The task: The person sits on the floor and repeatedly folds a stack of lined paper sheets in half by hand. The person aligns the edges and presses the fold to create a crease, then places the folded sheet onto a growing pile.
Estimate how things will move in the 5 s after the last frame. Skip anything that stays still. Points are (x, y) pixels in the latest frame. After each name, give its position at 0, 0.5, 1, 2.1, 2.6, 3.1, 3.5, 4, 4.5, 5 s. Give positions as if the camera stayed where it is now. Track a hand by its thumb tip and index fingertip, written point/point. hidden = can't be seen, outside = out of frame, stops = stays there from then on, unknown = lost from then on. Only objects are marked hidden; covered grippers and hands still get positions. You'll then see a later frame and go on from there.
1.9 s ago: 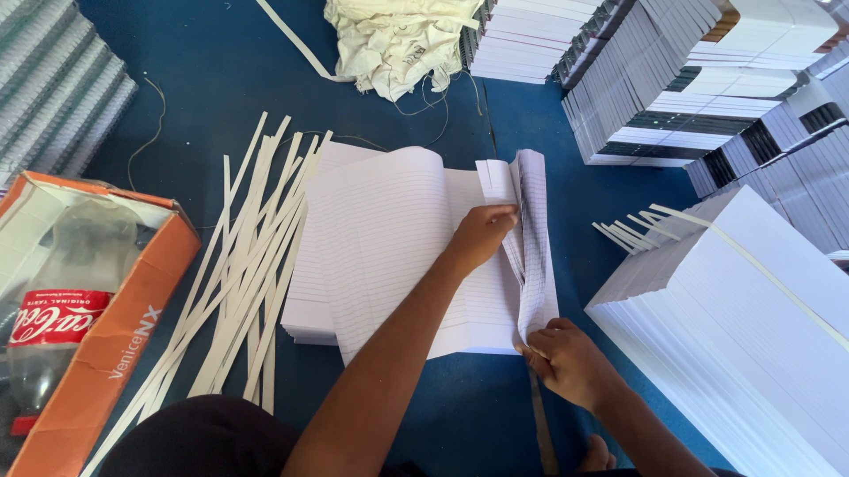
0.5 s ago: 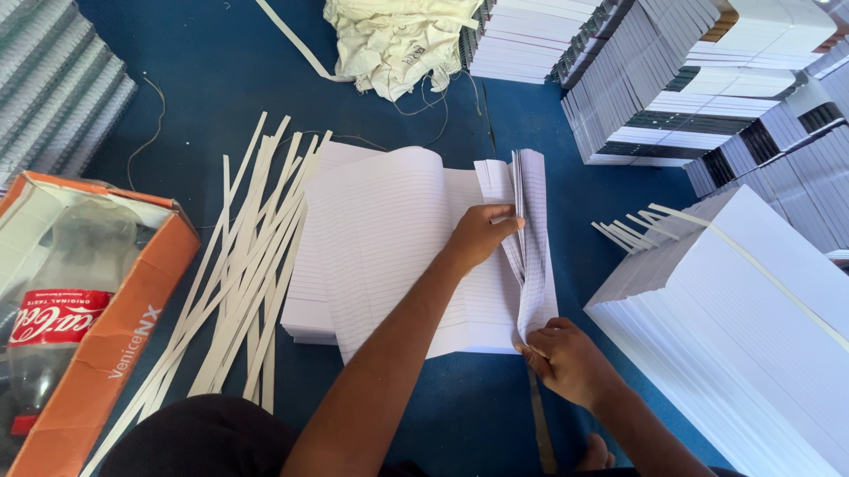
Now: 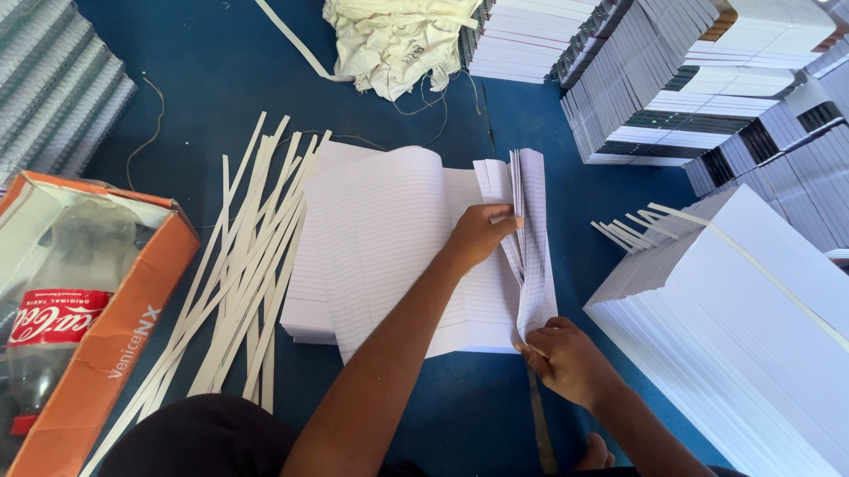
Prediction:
left hand: (521, 223)/(520, 217) (516, 223)/(518, 218) (509, 220)/(500, 184) (526, 226)/(513, 204) (503, 231)/(484, 175) (519, 218)/(514, 209) (527, 229)/(513, 208) (520, 229)/(519, 214) (510, 228)/(517, 202) (532, 227)/(514, 209)

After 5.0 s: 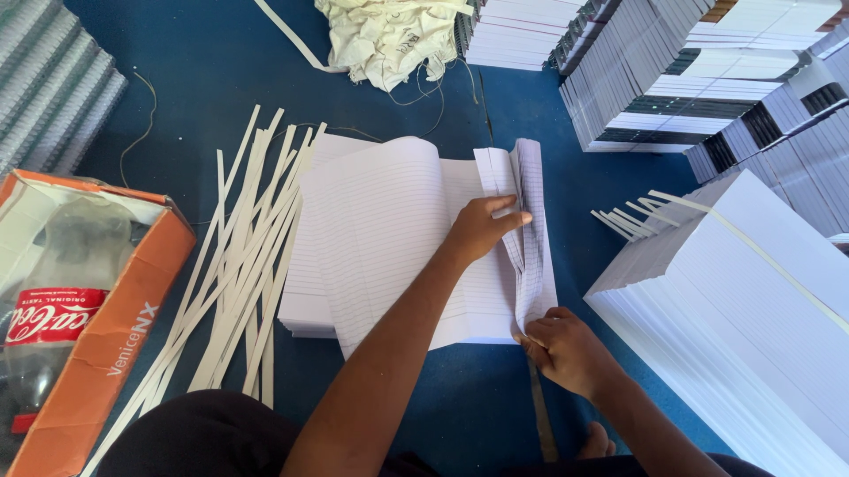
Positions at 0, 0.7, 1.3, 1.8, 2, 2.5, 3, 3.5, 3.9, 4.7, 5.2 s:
left hand: (531, 218)/(513, 200) (526, 220)/(514, 200) (519, 222)/(512, 195) (514, 217)/(515, 197) (532, 221)/(514, 195) (527, 222)/(514, 195) (522, 222)/(515, 195) (509, 225)/(512, 175) (528, 217)/(514, 199) (519, 220)/(510, 187) (509, 219)/(513, 200)

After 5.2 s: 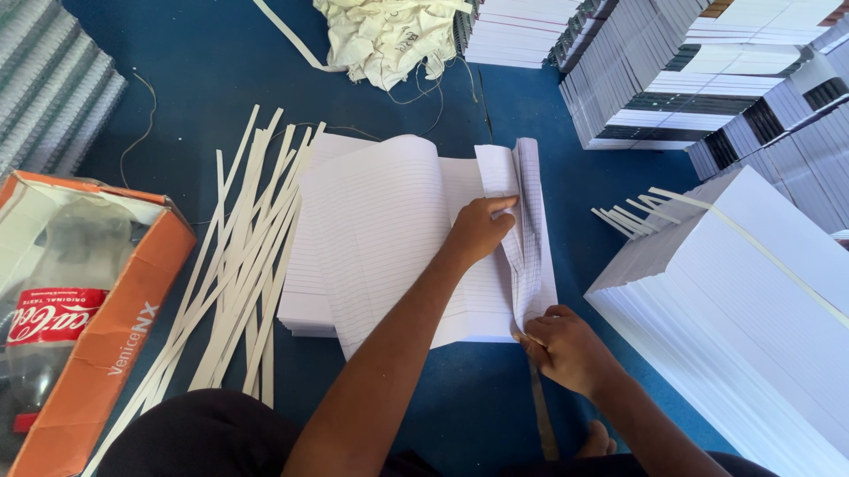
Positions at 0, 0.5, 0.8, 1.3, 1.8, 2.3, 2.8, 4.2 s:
left hand: (509, 218)/(514, 199) (529, 219)/(516, 201) (525, 220)/(516, 200) (524, 219)/(517, 197) (511, 221)/(517, 196) (529, 218)/(515, 198) stops

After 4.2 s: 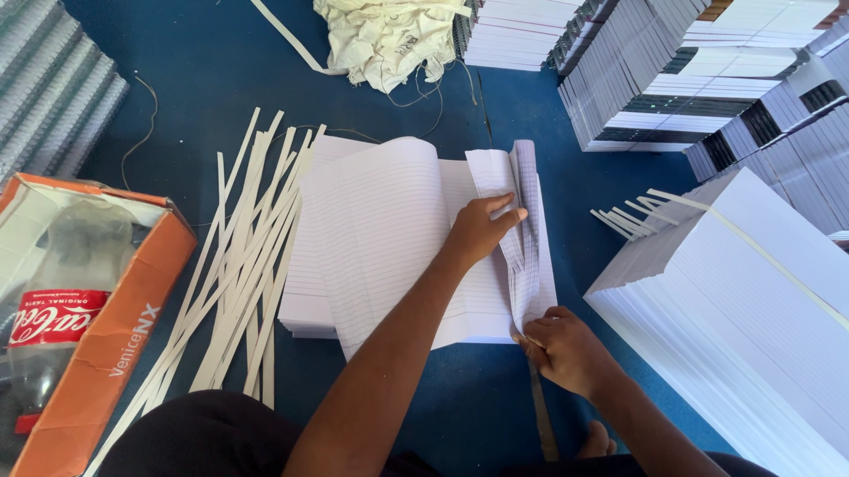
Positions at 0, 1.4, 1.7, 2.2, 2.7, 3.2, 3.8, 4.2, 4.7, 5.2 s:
left hand: (525, 214)/(513, 196) (510, 224)/(499, 173) (510, 223)/(512, 194) (528, 220)/(512, 193) (521, 220)/(513, 193) (510, 225)/(501, 166) (530, 218)/(513, 191) (526, 221)/(514, 191) stops

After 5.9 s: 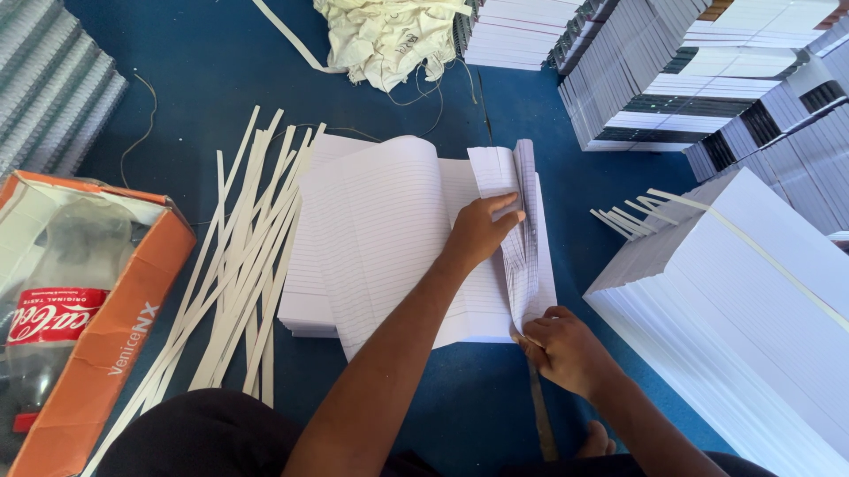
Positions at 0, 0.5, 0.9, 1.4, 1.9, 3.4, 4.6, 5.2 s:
left hand: (522, 215)/(515, 196) (519, 217)/(511, 179) (516, 212)/(518, 188) (528, 216)/(515, 194) (524, 217)/(513, 194) (530, 219)/(516, 195) (528, 218)/(516, 196) (513, 221)/(514, 188)

